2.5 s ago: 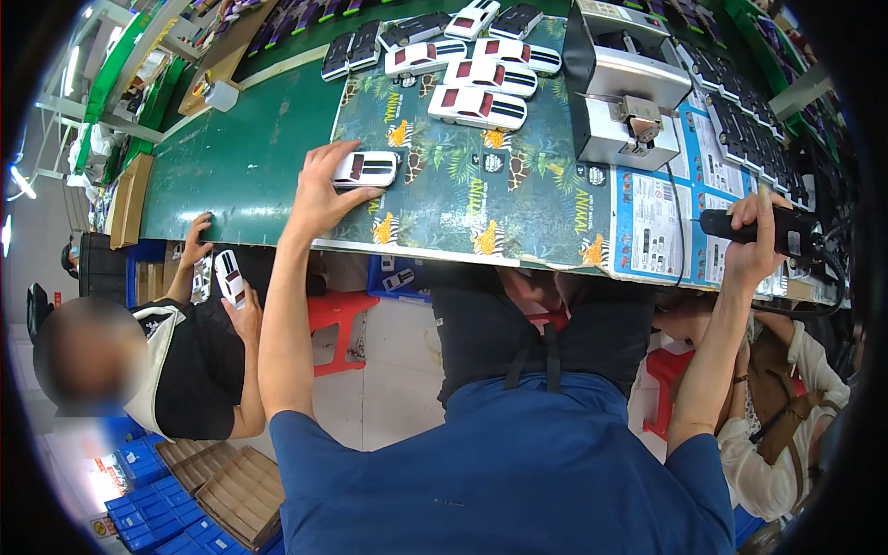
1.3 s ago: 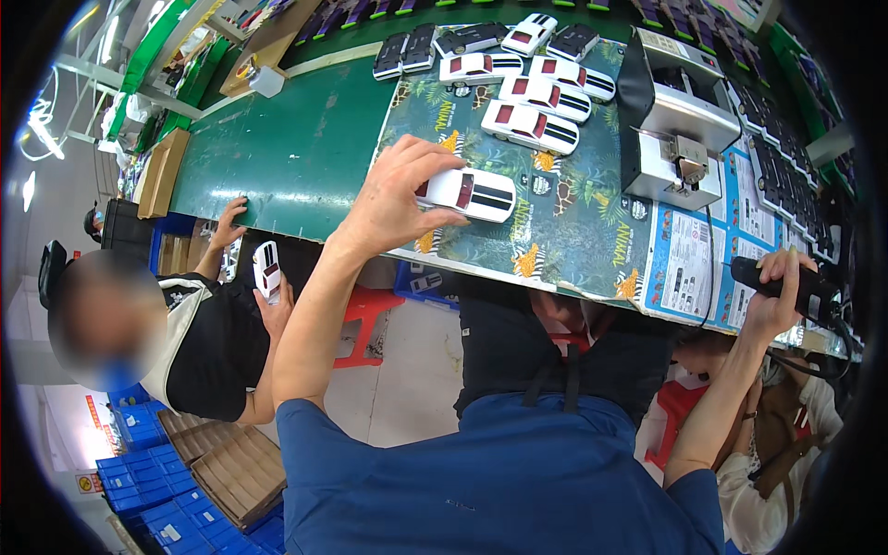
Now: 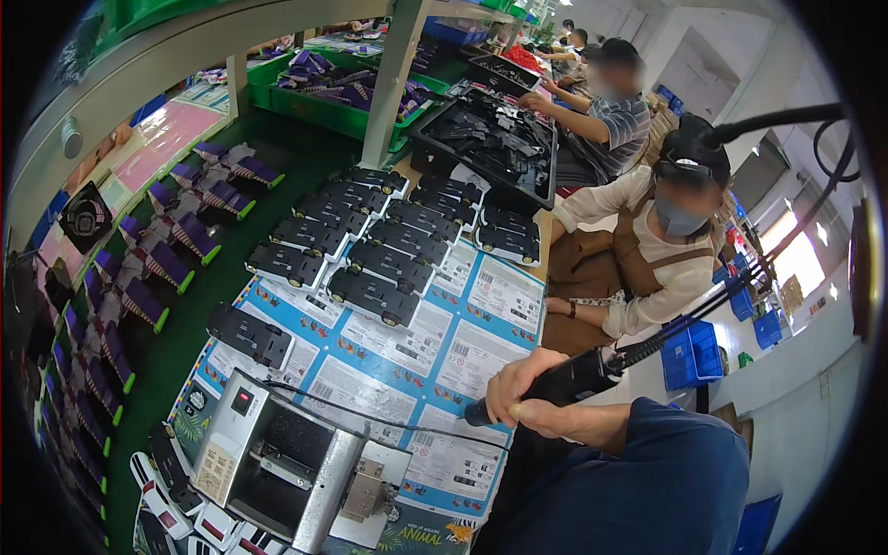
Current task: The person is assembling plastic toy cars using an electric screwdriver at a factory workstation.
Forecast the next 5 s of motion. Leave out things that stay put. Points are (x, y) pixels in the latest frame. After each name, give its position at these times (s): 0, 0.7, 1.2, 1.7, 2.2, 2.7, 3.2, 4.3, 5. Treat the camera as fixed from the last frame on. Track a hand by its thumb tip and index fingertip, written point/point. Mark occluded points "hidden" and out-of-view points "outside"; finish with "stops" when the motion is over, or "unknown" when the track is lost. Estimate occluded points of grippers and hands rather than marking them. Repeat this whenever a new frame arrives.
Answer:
black electric screwdriver: (552, 387) (563, 395) (561, 391) (554, 390) (556, 389) (551, 388) (547, 386) (531, 363) (519, 368)
right hand: (519, 410)/(519, 394) (524, 421)/(525, 399) (515, 418)/(521, 397) (501, 416)/(510, 397) (506, 419)/(515, 398) (498, 415)/(507, 394) (492, 414)/(501, 393) (520, 347)/(518, 350) (496, 361)/(495, 358)

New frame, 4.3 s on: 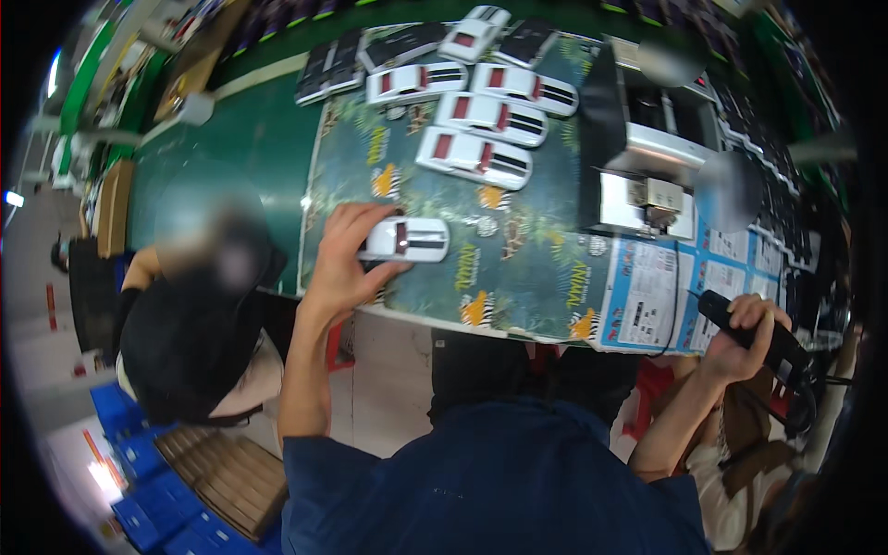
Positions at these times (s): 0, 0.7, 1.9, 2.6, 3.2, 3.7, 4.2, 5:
black electric screwdriver: (756, 336) (747, 328) (738, 328) (740, 319) (773, 392) (752, 443) (757, 459) (766, 417)
white toy car with black stripes: (402, 239) (299, 186) (306, 229) hidden hidden hidden hidden hidden
white toy car with black stripes: (788, 306) (788, 306) (788, 306) (788, 306) (788, 306) (785, 309) (796, 352) (725, 387)
left hand: (401, 267)/(395, 213) (338, 189)/(296, 182) (499, 294)/(495, 294) (552, 305)/(543, 298) (684, 303)/(683, 289) (777, 311)/(768, 267) (774, 328)/(789, 323) (677, 333)/(712, 352)
right hand: (768, 318)/(764, 318) (753, 303)/(753, 302) (708, 292)/(725, 293) (715, 285)/(728, 288) (755, 365)/(760, 367) (731, 448)/(739, 433) (728, 459)/(740, 445) (747, 410)/(743, 401)

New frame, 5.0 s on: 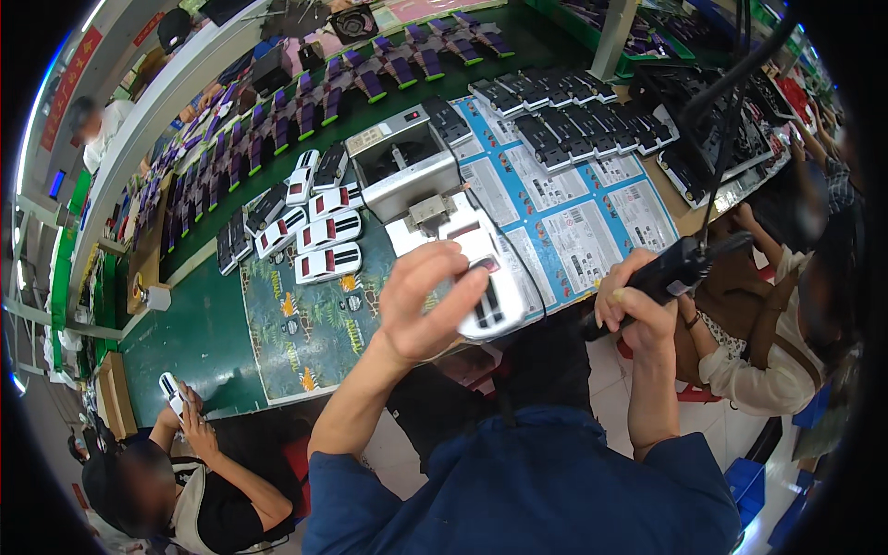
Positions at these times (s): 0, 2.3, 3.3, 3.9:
black electric screwdriver: (658, 282) (494, 255) (442, 294) (449, 277)
white toy car with black stripes: (483, 289) (412, 323) (418, 329) (420, 341)
left hand: (474, 284)/(481, 276) (426, 298)/(422, 291) (437, 306)/(434, 293) (414, 305)/(406, 286)
right hand: (620, 293)/(620, 289) (516, 210)/(499, 213) (404, 297)/(422, 284) (380, 302)/(405, 288)

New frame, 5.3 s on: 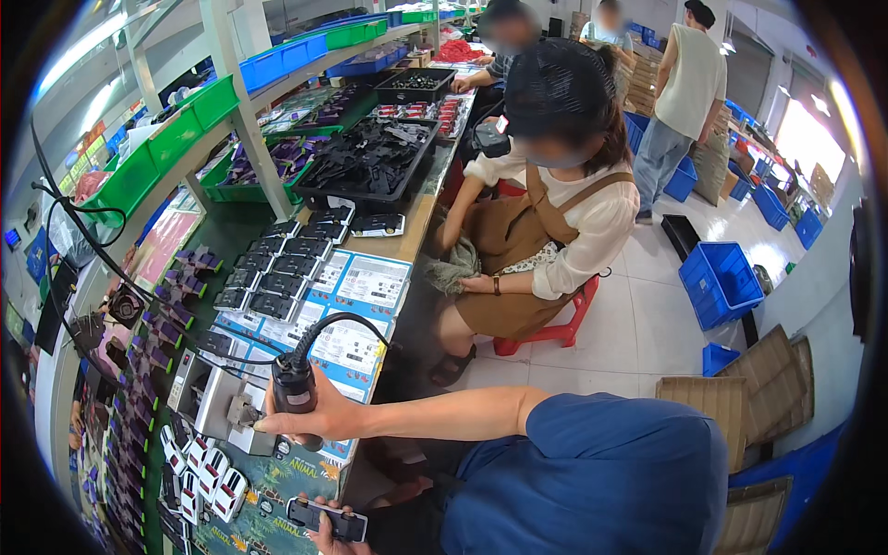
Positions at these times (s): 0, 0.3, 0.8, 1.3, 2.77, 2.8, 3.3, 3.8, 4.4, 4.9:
black electric screwdriver: (296, 393) (301, 387) (313, 376) (320, 364) (259, 375) (253, 376) (229, 367) (251, 402) (289, 453) (309, 524)
white toy car with black stripes: (327, 520) (327, 517) (325, 517) (346, 520) outside outside outside outside outside outside
left hand: (320, 514)/(318, 500) (321, 511)/(319, 497) (323, 510)/(318, 496) (351, 521)/(337, 504) outside outside outside (396, 550)/(392, 553) outside (340, 552)/(303, 547)
right hand: (266, 429)/(280, 421) (271, 425)/(286, 418) (282, 412)/(300, 408) (286, 398)/(305, 396) (240, 360)/(238, 360) (234, 364)/(233, 362) (207, 363)/(206, 364) unknown

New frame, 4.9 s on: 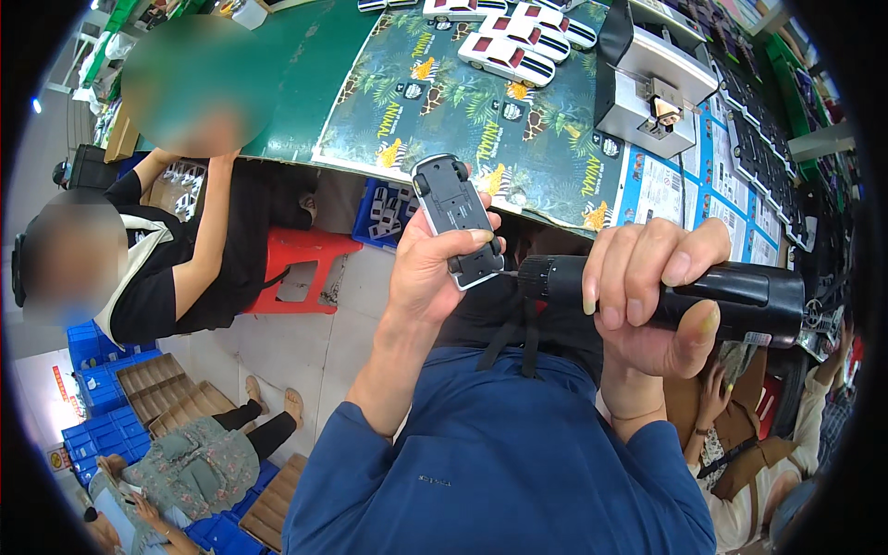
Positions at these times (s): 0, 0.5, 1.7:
black electric screwdriver: (666, 291) (652, 294) (744, 266)
white toy car with black stripes: (458, 222) (476, 212) (418, 100)
left hand: (483, 238)/(465, 170) (502, 233)/(490, 173) (430, 154)/(432, 76)
right hand: (715, 328)/(678, 266) (636, 350)/(636, 281) (754, 261)/(750, 244)

